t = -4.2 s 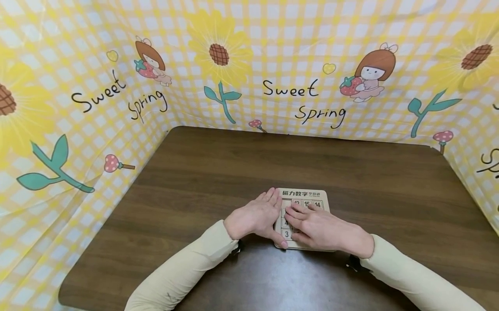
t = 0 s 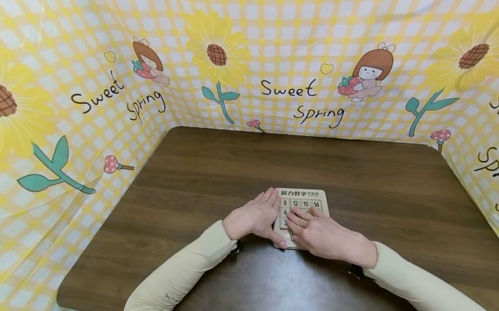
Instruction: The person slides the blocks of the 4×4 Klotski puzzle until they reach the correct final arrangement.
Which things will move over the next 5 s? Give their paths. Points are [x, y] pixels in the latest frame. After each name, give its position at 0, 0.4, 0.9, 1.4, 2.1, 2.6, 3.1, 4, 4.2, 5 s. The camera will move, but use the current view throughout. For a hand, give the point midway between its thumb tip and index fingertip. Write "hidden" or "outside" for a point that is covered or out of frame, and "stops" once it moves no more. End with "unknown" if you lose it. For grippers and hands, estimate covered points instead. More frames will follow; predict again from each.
wooden number 2 tile: hidden [296, 234] [296, 235] [295, 235] [287, 234] stops
wooden number 1 tile: hidden hidden hidden hidden hidden hidden hidden [308, 236] [302, 235] [297, 235]
right hand: [281, 230] [283, 248] [284, 249] [286, 246] [278, 245] [281, 242] [281, 243] [299, 244] [295, 243] [300, 244]

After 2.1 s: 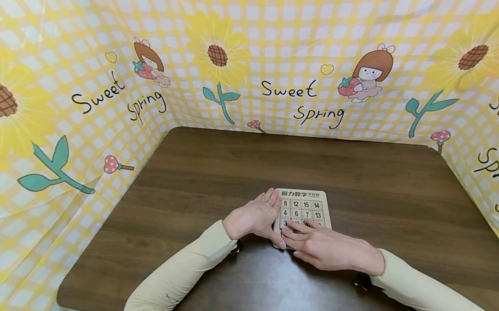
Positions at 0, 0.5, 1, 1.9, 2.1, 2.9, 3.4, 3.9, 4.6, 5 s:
wooden number 1 tile: hidden hidden hidden [308, 236] [302, 236] [297, 235] stops
wooden number 5 tile: hidden hidden hidden hidden hidden hidden [321, 237] [310, 236] stops
right hand: [279, 245] [281, 243] [281, 243] [300, 244] [295, 244] [300, 244] [311, 248] [305, 249] [314, 235] [315, 239]

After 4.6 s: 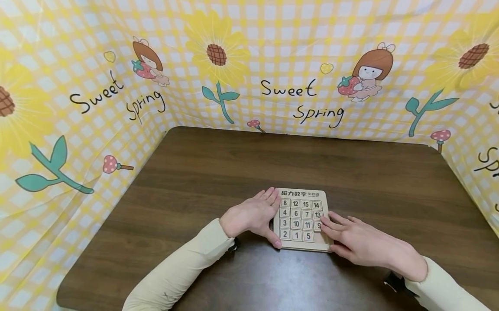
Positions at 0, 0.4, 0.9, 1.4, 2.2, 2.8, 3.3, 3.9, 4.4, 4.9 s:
wooden number 9 tile: [319, 225] [319, 227] [320, 236] stops
wooden number 13 tile: [317, 215] [317, 215] [317, 215] [318, 215] [319, 225] [319, 225] [319, 225] [319, 225] [319, 225] hidden
wooden number 14 tile: [317, 205] [317, 205] [317, 205] [317, 205] [317, 205] [317, 206] [318, 212] [318, 216] [318, 215] hidden
right hand: [314, 235] [314, 239] [314, 245] [311, 228] [311, 237] [307, 218] [307, 221] [307, 225] [306, 218] [295, 212]

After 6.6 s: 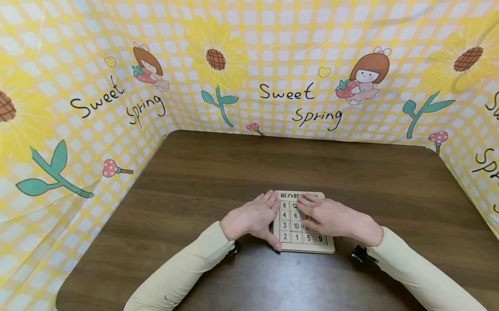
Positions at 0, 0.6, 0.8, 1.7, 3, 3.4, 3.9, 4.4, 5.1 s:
wooden number 8 tile: [285, 206] [285, 206] [285, 206] [286, 205] [295, 206] stops
wooden number 4 tile: [285, 215] [285, 215] [285, 215] [285, 215] [284, 214] [285, 206] stops
wooden number 3 tile: [285, 225] [285, 225] [285, 225] [285, 225] [285, 225] [285, 225] [285, 225] [285, 223] [285, 215]
wooden number 12 tile: [296, 206] [304, 206] [306, 206] hidden [306, 206] stops
right hand: [291, 212] [296, 214] [300, 214] [279, 217] [280, 227] [279, 219] [279, 222] [279, 236] [279, 224]

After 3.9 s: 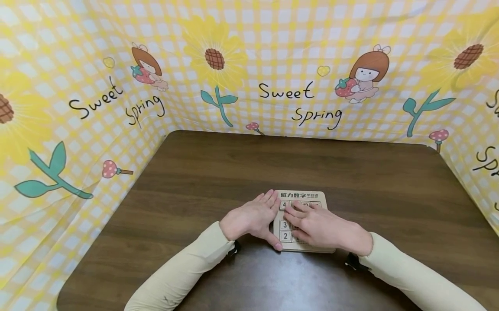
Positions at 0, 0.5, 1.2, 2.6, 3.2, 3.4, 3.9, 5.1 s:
wooden number 3 tile: [285, 225] [285, 223] [285, 215] stops
wooden number 2 tile: [285, 236] [285, 236] [285, 236] [286, 225] stops
wooden number 1 tile: [297, 237] [297, 237] [297, 237] [297, 237] [297, 237] [297, 237] [286, 237] [286, 237]
right hand: [279, 222] [279, 236] [279, 224] [282, 235] [298, 250] [296, 251] [286, 250] [296, 251]

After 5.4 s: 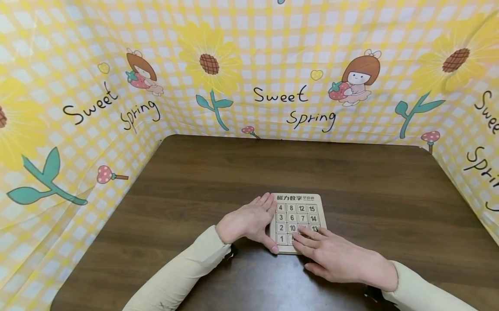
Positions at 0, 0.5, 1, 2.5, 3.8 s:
wooden number 9 tile: hidden [317, 240] [314, 240] [305, 240] [305, 240]
wooden number 13 tile: [314, 229] [314, 229] [314, 229] [316, 240] [317, 241]
right hand: [290, 253] [307, 252] [307, 255] [305, 254] [303, 234]

